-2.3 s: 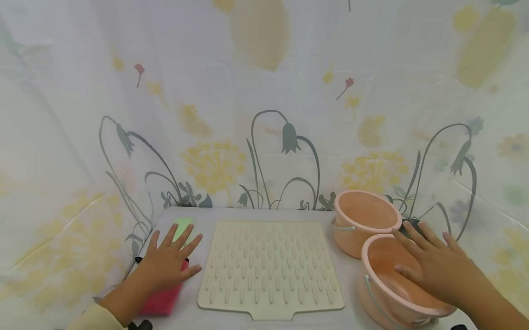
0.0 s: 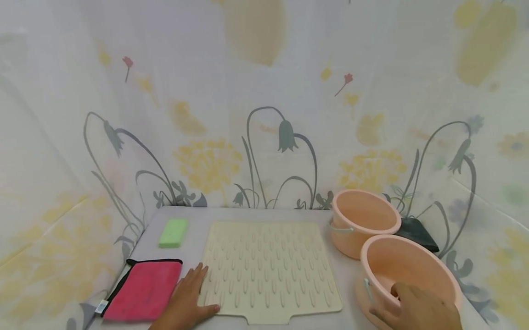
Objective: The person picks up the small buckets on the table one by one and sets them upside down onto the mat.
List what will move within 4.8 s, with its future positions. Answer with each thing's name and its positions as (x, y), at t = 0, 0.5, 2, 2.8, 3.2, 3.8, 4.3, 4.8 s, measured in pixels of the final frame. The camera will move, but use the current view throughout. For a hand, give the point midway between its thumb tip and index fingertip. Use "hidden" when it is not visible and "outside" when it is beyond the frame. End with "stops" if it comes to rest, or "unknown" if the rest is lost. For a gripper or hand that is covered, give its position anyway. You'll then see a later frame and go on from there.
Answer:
small pink plastic bucket: (407, 282) (408, 282) (411, 284) (387, 278) (372, 274) (344, 268) (324, 264) (314, 261)
right hand: (382, 305) (384, 309) (391, 300) (389, 315) (378, 317) unknown

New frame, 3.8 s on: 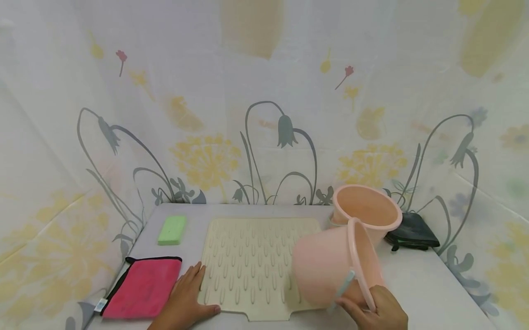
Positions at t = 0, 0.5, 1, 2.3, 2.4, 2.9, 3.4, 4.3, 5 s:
small pink plastic bucket: (345, 265) (325, 261) (314, 257) (288, 261) (287, 261) (281, 264) (277, 264) (253, 252) (240, 250)
left hand: (216, 285) (217, 286) (216, 282) (255, 253) (255, 253) (252, 255) (249, 253) (228, 250) (214, 250)

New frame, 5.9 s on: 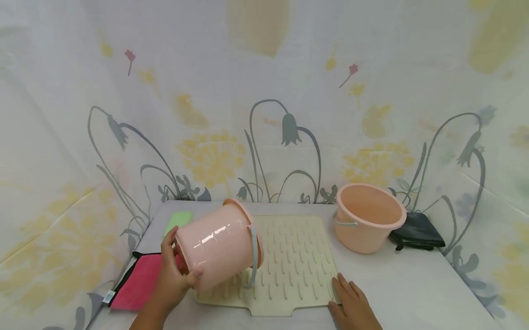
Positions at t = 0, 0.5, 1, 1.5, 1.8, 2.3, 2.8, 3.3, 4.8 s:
small pink plastic bucket: (219, 245) (206, 243) (195, 241) (199, 236) (211, 230) (223, 225) (230, 227) (230, 239) (240, 239)
left hand: (195, 245) (185, 242) (173, 241) (179, 228) (194, 220) (219, 203) (236, 197) (243, 208) (253, 210)

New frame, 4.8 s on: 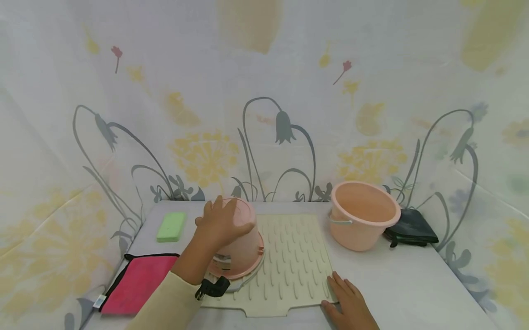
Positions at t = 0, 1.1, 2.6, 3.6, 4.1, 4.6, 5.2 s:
left hand: (247, 210) (211, 256) (212, 287) stops
right hand: (324, 288) (324, 288) (340, 257) (356, 209) (345, 216) (353, 227) (355, 230)

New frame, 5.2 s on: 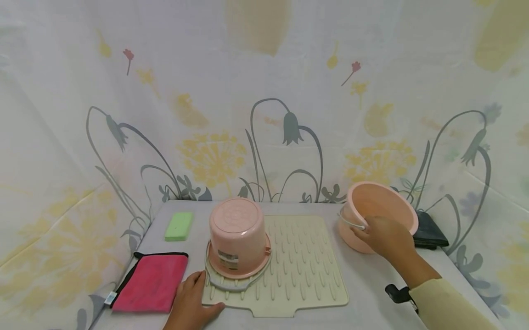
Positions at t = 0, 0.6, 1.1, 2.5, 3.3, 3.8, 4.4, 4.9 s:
small pink plastic bucket: (377, 217) (367, 214) (353, 217) (323, 260) (315, 265) (311, 267) (308, 262) (306, 250)
left hand: (219, 285) (219, 286) (219, 286) (249, 253) (277, 257) (278, 259) (278, 258) (289, 257)
right hand: (363, 232) (360, 234) (358, 241) (348, 282) unknown

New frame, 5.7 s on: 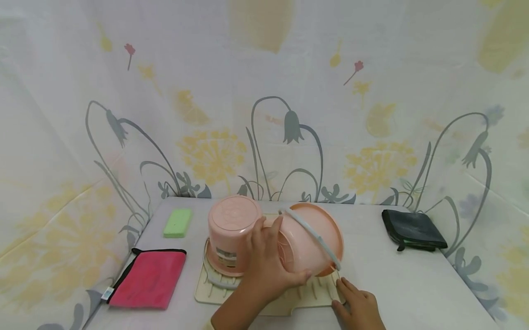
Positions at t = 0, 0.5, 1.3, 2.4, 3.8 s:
left hand: (299, 243) (313, 235) (329, 224) (332, 212) unknown

